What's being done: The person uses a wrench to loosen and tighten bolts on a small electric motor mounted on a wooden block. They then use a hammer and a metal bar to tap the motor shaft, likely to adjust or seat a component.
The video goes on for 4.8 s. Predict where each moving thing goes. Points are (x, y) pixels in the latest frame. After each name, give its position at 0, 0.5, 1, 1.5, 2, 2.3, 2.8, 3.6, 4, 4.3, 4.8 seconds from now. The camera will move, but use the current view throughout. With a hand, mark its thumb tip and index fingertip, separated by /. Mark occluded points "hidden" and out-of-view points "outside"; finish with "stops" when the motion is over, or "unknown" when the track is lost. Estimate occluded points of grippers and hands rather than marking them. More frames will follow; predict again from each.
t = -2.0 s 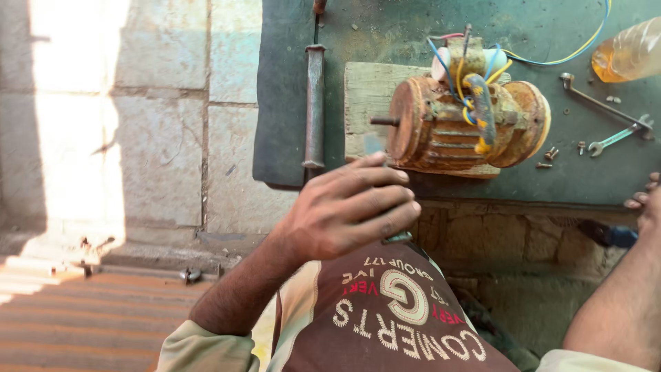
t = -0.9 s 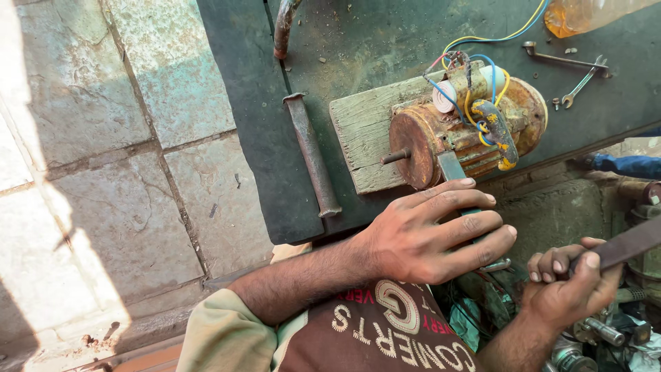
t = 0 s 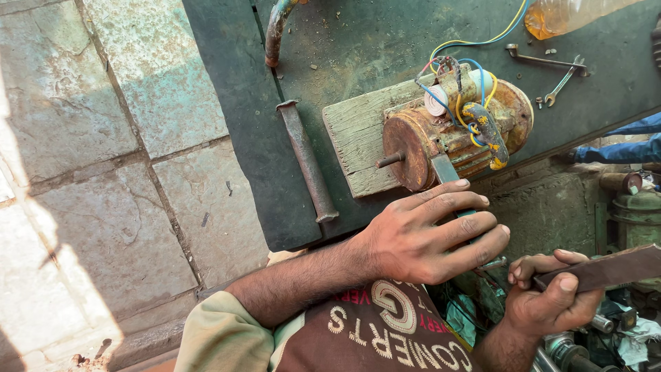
narrow flat steel chisel: (463, 210) (473, 212) (468, 216) (467, 215) (468, 215) (468, 215) (472, 210) (463, 228) (458, 223) (460, 223) (453, 209)
wide flat dark metal bar: (599, 271) (617, 339) (564, 340) (582, 334) (583, 331) (579, 329) outside (576, 345) (564, 339) (564, 341) (542, 321)
left hand: (480, 250)/(506, 232) (475, 239)/(509, 220) (479, 246)/(505, 225) (480, 251)/(506, 230) (481, 248)/(507, 226) (483, 248)/(508, 227) (476, 234)/(508, 213) (470, 262)/(498, 244) (471, 256)/(495, 236) (468, 256)/(495, 236) (454, 230)/(483, 214)
right hand: (572, 278)/(558, 258) (579, 327)/(566, 301) (524, 323)/(518, 290) (539, 317)/(532, 288) (540, 314)/(533, 288) (537, 315)/(531, 288) (556, 338)/(556, 302) (526, 321)/(522, 299) (519, 315)/(516, 293) (519, 318)/(518, 296) (502, 303)/(515, 286)

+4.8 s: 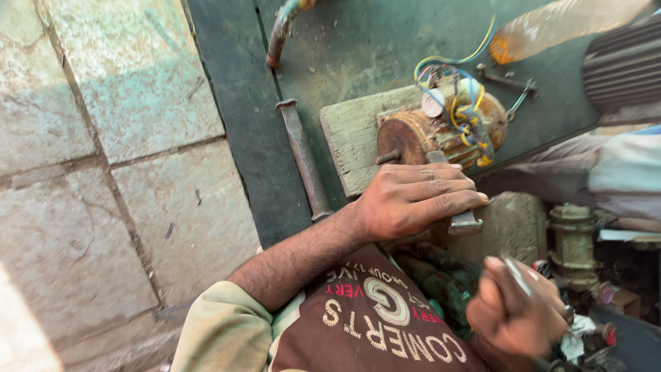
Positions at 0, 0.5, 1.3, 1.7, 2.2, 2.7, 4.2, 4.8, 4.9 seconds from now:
narrow flat steel chisel: (450, 191) (456, 190) (445, 194) (445, 191) (447, 161) (419, 155) (501, 126) (494, 122) (494, 122)
wide flat dark metal bar: (522, 284) (568, 299) (564, 290) (559, 282) (640, 329) (634, 257) (486, 118) stops
left hand: (450, 211)/(477, 193) (454, 207)/(481, 194) (447, 218)/(472, 203) (448, 213)/(472, 196) (443, 174)/(466, 150) (437, 153)/(446, 130) (452, 214)/(453, 203) (461, 209)/(462, 200) (461, 209)/(464, 200)
right hand: (490, 272)/(496, 260) (526, 286)/(527, 269) (526, 287)/(514, 272) (522, 281)/(509, 268) (503, 242)/(511, 233) (605, 267)/(567, 242) (487, 133)/(499, 107) (454, 146)/(460, 125) (443, 146)/(449, 131)

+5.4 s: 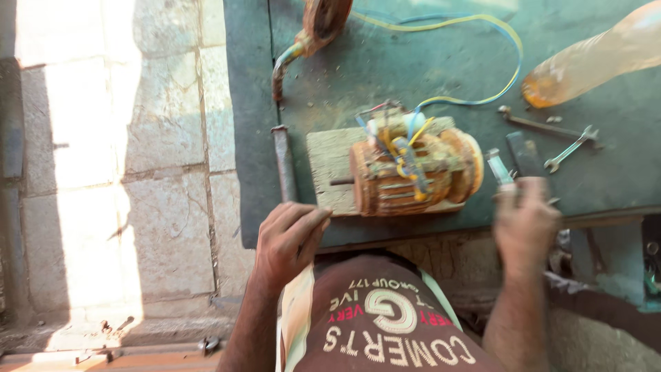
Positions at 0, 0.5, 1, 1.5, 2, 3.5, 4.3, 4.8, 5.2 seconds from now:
small open-ended wrench: (502, 174) (362, 198) (351, 198) (365, 211) (379, 204) (328, 112) (369, 202) (354, 193) (354, 189)
left hand: (326, 221)/(326, 211) (313, 189)/(314, 170) (358, 201)/(355, 147) (357, 216)/(361, 194) (339, 202)/(340, 177) (356, 219)/(351, 142) stops
right hand: (507, 185)/(517, 187) (388, 226)/(394, 215) (366, 223)/(375, 212) (392, 213)/(408, 205) (382, 215)/(386, 210) (352, 129)/(358, 121) (385, 205)/(392, 201) (361, 198)/(375, 204) (363, 186)/(376, 192)

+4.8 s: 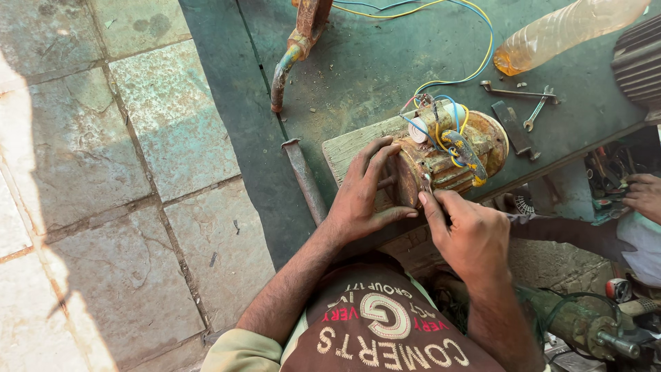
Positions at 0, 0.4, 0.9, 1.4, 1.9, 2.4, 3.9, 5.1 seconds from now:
narrow flat steel chisel: (523, 133) (523, 133) (523, 133) (523, 133) (523, 133) (523, 133) hidden (498, 138)
small open-ended wrench: (433, 194) (448, 192) (443, 171) (437, 151) (418, 127) (454, 176) (525, 129) (466, 157)
left hand: (416, 216)/(397, 145) (415, 215)/(396, 143) (416, 216)/(397, 144) (415, 216)/(395, 145) (415, 215)/(393, 143) (414, 217)/(392, 145) (416, 214)/(393, 144) (388, 246)/(370, 223)
right hand: (422, 196)/(434, 199) (430, 185)/(445, 188) (421, 149)/(443, 146) (436, 110)/(460, 113) (413, 127)/(433, 137) (466, 180)/(469, 170) (544, 129)/(555, 136) (503, 157)/(512, 149)

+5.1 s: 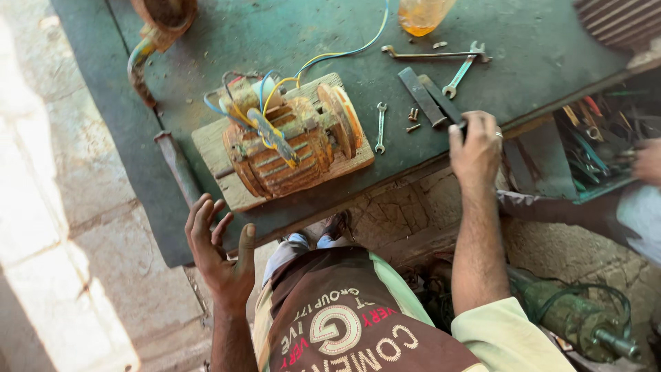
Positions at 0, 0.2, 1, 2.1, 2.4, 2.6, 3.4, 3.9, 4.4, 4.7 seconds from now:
narrow flat steel chisel: (442, 102) (471, 105) (311, 255) (210, 186) (298, 173) (331, 156) (336, 136) (341, 138) (345, 136) (346, 135)
thick round steel bar with mushroomed head: (183, 178) (183, 178) (183, 178) (275, 241) (330, 240) (350, 234) (341, 213) (350, 211) (370, 220) (360, 200)
left hand: (250, 227)/(210, 203) (262, 238)/(237, 220) (316, 262)/(311, 248) (223, 202)/(236, 186) (301, 194)/(328, 182) (331, 183)/(362, 172) (339, 161)/(367, 149) (344, 163)/(367, 155) (344, 161)/(369, 150) (342, 158)/(369, 143)
right hand: (456, 125)/(468, 115) (495, 113)/(491, 114) (335, 256)/(324, 224) (278, 259)/(276, 259) (328, 262)/(326, 253) (332, 251)/(339, 245) (318, 233)/(326, 229) (320, 226)/(332, 224) (339, 227)/(348, 230) (339, 209)/(343, 216)

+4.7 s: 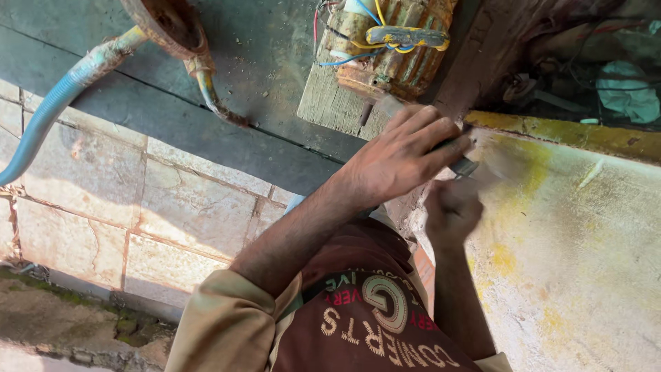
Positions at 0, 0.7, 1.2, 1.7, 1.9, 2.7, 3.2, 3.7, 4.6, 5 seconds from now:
narrow flat steel chisel: (423, 134) (430, 143) (429, 142) (430, 144) (394, 127) (415, 142) (415, 143) (416, 144) (416, 155) (413, 154)
thick round steel bar with mushroomed head: (477, 181) (487, 200) (487, 202) (566, 280) (422, 188) (466, 230) (468, 230) (501, 242) (463, 219) (461, 224)
left hand: (437, 162)/(463, 128) (453, 175)/(479, 150) (454, 174)/(477, 148) (445, 171)/(472, 150) (428, 153)/(450, 128) (437, 172)/(460, 147) (437, 173)/(460, 147) (437, 175)/(460, 150) (436, 189)/(458, 165) (432, 189)/(455, 164)
right hand: (445, 188)/(456, 195) (442, 202)/(453, 201) (442, 204)/(452, 204) (475, 205)/(483, 208) (417, 202)/(425, 205) (431, 216)/(445, 218) (435, 213)/(449, 215) (463, 218)/(480, 218) (432, 211)/(442, 214) (431, 212)/(440, 216)

